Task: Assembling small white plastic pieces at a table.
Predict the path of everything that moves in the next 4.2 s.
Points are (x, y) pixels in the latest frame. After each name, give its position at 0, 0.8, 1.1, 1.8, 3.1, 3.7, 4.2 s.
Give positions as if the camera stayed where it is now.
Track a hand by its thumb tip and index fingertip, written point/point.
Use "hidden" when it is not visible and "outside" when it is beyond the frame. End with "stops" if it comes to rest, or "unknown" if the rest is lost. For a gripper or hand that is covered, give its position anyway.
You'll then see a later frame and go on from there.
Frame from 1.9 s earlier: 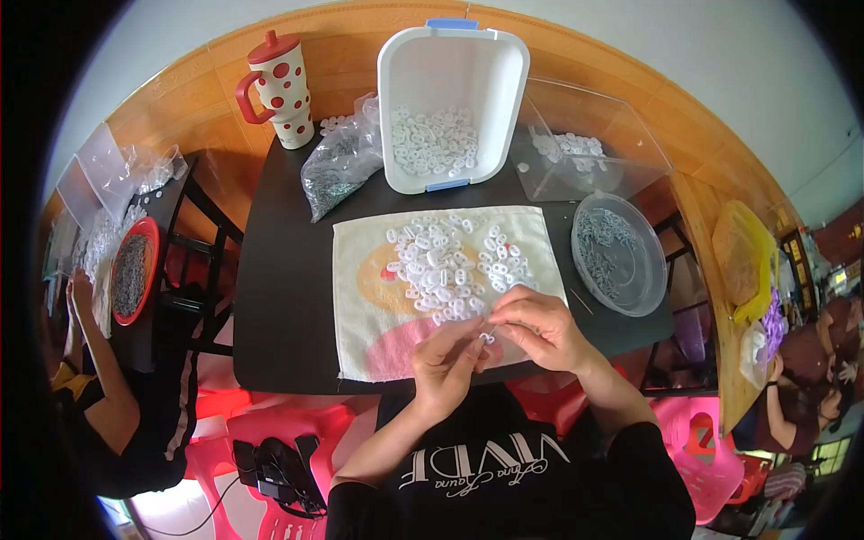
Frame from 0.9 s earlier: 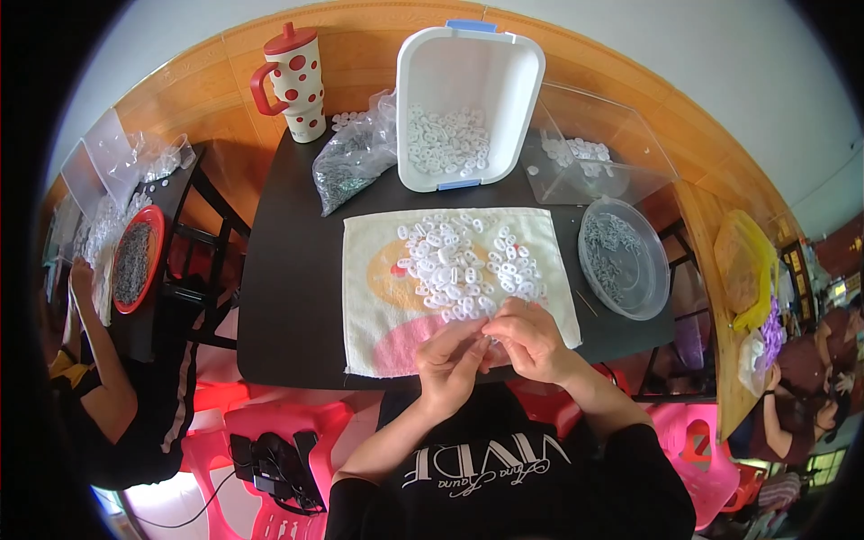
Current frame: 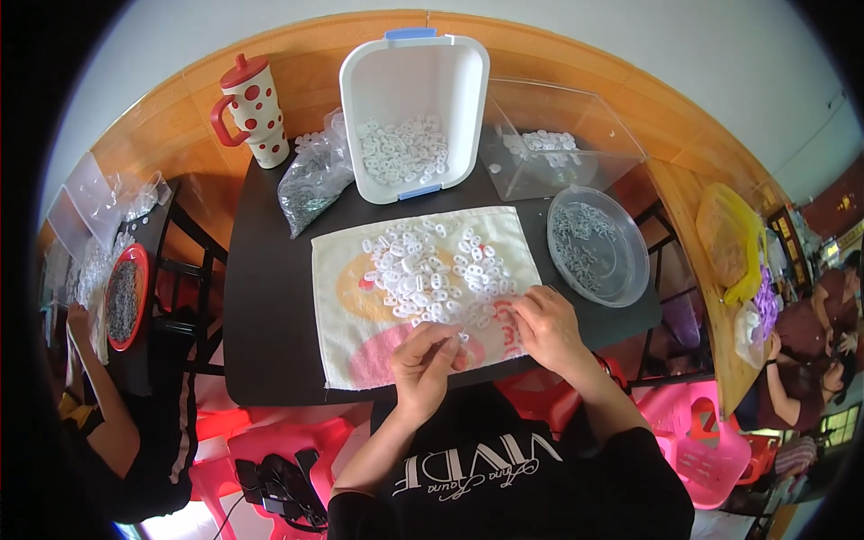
white oval plastic shell: hidden (488, 314) (469, 314) hidden hidden (472, 325) (467, 326)
right hand: (514, 317)/(515, 310) (494, 316)/(488, 309) (476, 314)/(472, 307) (522, 324)/(513, 316) (521, 327)/(511, 323) (483, 326)/(482, 317) (477, 328)/(475, 322)

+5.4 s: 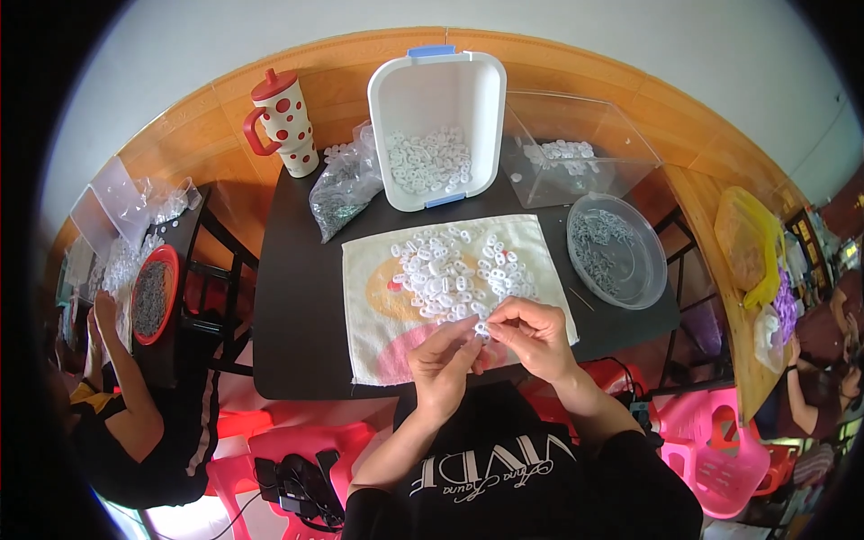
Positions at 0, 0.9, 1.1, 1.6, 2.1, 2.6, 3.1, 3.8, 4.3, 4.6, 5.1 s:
white oval plastic shell: (482, 328) (482, 334) (483, 336) (487, 348) (502, 306) hidden hidden hidden hidden hidden hidden
left hand: (476, 345)/(476, 318) (476, 349)/(474, 321) (477, 355)/(472, 325) (481, 360)/(479, 341) (465, 352)/(458, 325) (449, 337)/(446, 316) (461, 345)/(463, 326) (463, 342)/(464, 323) (469, 328)/(468, 308) (467, 331)/(472, 321) (467, 331)/(469, 320)
right hand: (492, 329)/(490, 324) (488, 347)/(482, 325) (492, 346)/(485, 325) (495, 351)/(493, 335) (513, 314)/(510, 301) (525, 257)/(521, 248) (505, 280)/(497, 271) (497, 284)/(494, 279) (493, 300)/(488, 298) (542, 296)/(542, 288) (606, 246)/(601, 241)

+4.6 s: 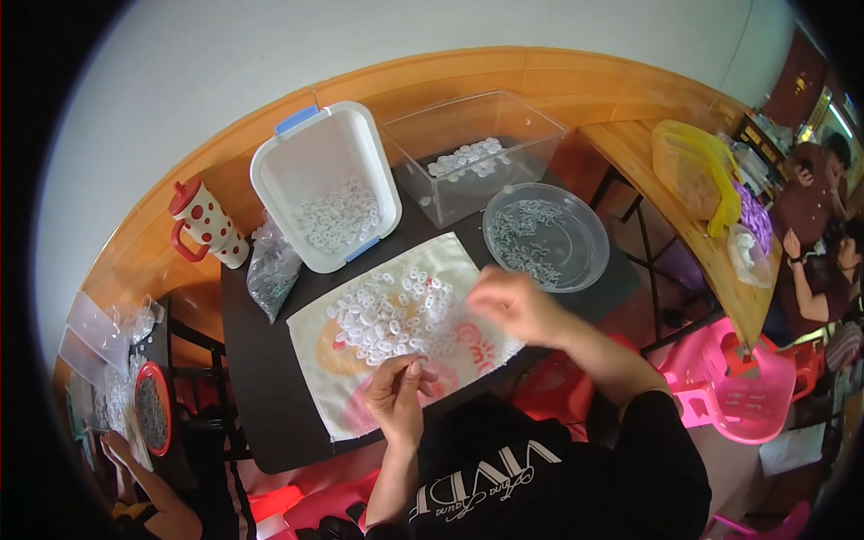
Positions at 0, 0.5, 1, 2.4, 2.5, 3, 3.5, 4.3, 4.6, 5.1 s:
small white plastic insert: hidden hidden hidden hidden hidden hidden hidden (429, 341) (427, 353) (427, 360)
left hand: (415, 366)/(418, 356) (417, 366)/(416, 354) (422, 371)/(418, 357) (437, 362)/(435, 347) (459, 353)/(451, 334) (446, 354)/(448, 353) (427, 364)/(430, 365) (409, 369)/(408, 361) (422, 372)/(417, 363) (429, 374)/(422, 366)
right hand: (478, 312)/(474, 304) (541, 235)/(534, 232) (548, 240)/(539, 235) (502, 282)/(497, 277) (475, 316)/(471, 312) (465, 335)/(459, 332) (503, 266)/(502, 262) (435, 345)/(435, 339) (434, 356)/(428, 348) (435, 362)/(431, 355)

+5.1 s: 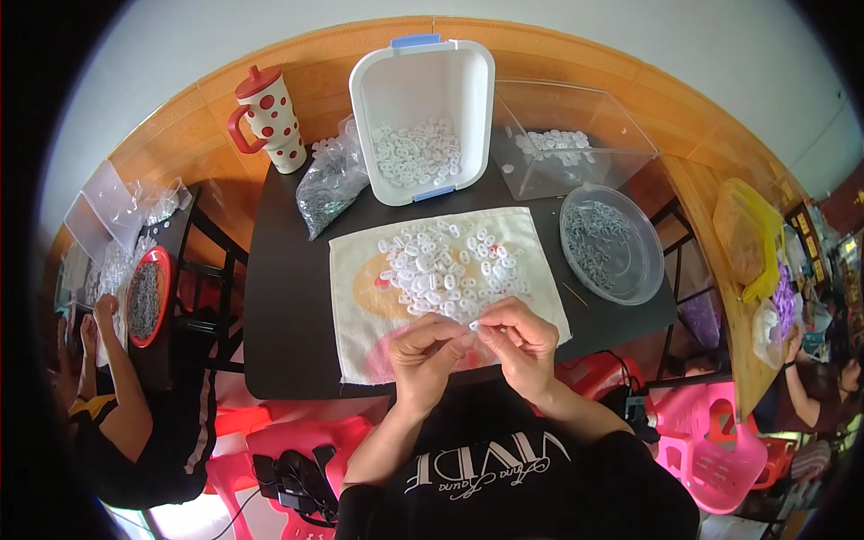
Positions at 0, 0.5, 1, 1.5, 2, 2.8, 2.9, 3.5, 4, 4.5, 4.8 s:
small white plastic insert: (474, 325) (478, 324) (475, 327) (485, 322) (495, 317) (500, 303) (497, 305) (492, 308) (485, 313) stops
left hand: (470, 341)/(467, 331) (473, 335)/(471, 325) (470, 338)/(472, 336) (476, 343)/(471, 347) (430, 342)/(423, 323) (454, 326)/(456, 302) (455, 326)/(457, 301) (462, 329)/(464, 307) (458, 324)/(472, 315) (462, 327)/(473, 321) (463, 329)/(475, 325)
right hand: (481, 330)/(482, 322) (485, 327)/(486, 322) (492, 328)/(484, 323) (495, 336)/(482, 331) (504, 319)/(498, 314) (502, 310)/(494, 296) (501, 310)/(494, 296) (497, 312)/(493, 297) (495, 315)/(492, 303) stops

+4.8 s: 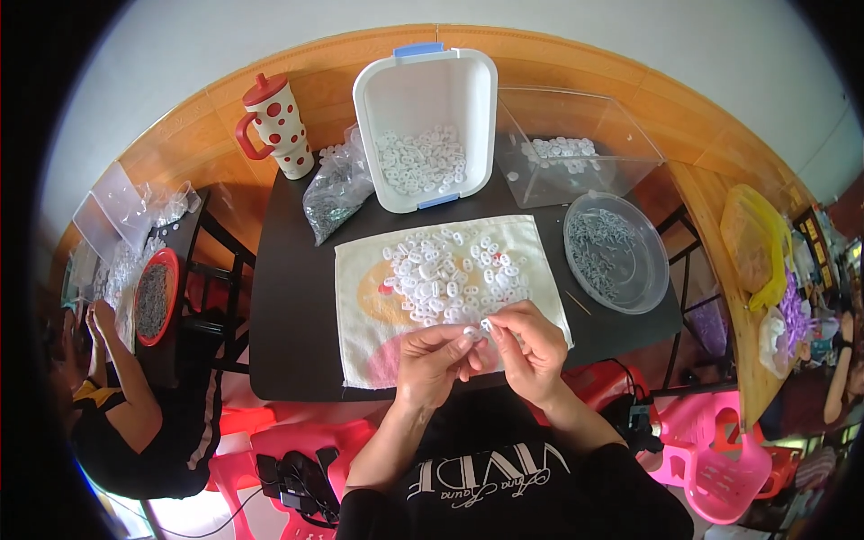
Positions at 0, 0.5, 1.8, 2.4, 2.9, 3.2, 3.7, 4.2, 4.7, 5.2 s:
white oval plastic shell: (471, 332) (473, 335) (479, 345) (488, 338) (488, 333) (489, 340) (484, 326) (484, 337) hidden hidden
left hand: (464, 335)/(476, 332) (466, 340)/(477, 336) (464, 345)/(472, 335) (469, 345)/(478, 327) (488, 342)/(491, 316) (489, 348)/(482, 300) (487, 341)/(487, 312) (479, 345)/(484, 322) (465, 363)/(473, 357) (463, 376)/(474, 365)
right hand: (497, 326)/(493, 316) (499, 328)/(496, 320) (489, 350)/(483, 329) (495, 344)/(498, 321) (503, 344)/(496, 322) (507, 341)/(499, 331) (496, 332)/(496, 326) (502, 338)/(497, 332) (494, 365)/(496, 362) (497, 382)/(496, 374)

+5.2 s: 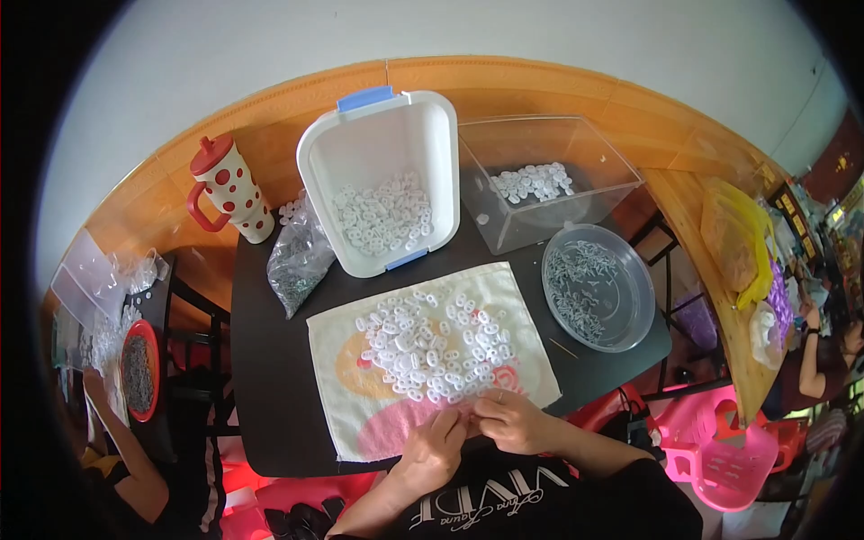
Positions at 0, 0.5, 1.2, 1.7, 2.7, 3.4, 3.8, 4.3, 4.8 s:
left hand: (455, 435)/(463, 425) (460, 430)/(466, 412) (468, 425)/(470, 412) (458, 419)/(456, 401) (457, 415)/(460, 400) (439, 396)/(442, 392) (436, 396)/(434, 389) (449, 401)/(448, 384) (456, 397)/(459, 381)
right hand: (489, 437)/(487, 430) (485, 432)/(483, 428) (474, 323)/(466, 317) (465, 384)/(466, 381) (475, 356)/(471, 350) (582, 300)/(576, 292) (607, 286)/(601, 278) (604, 287)/(603, 285) (475, 399)/(472, 397)

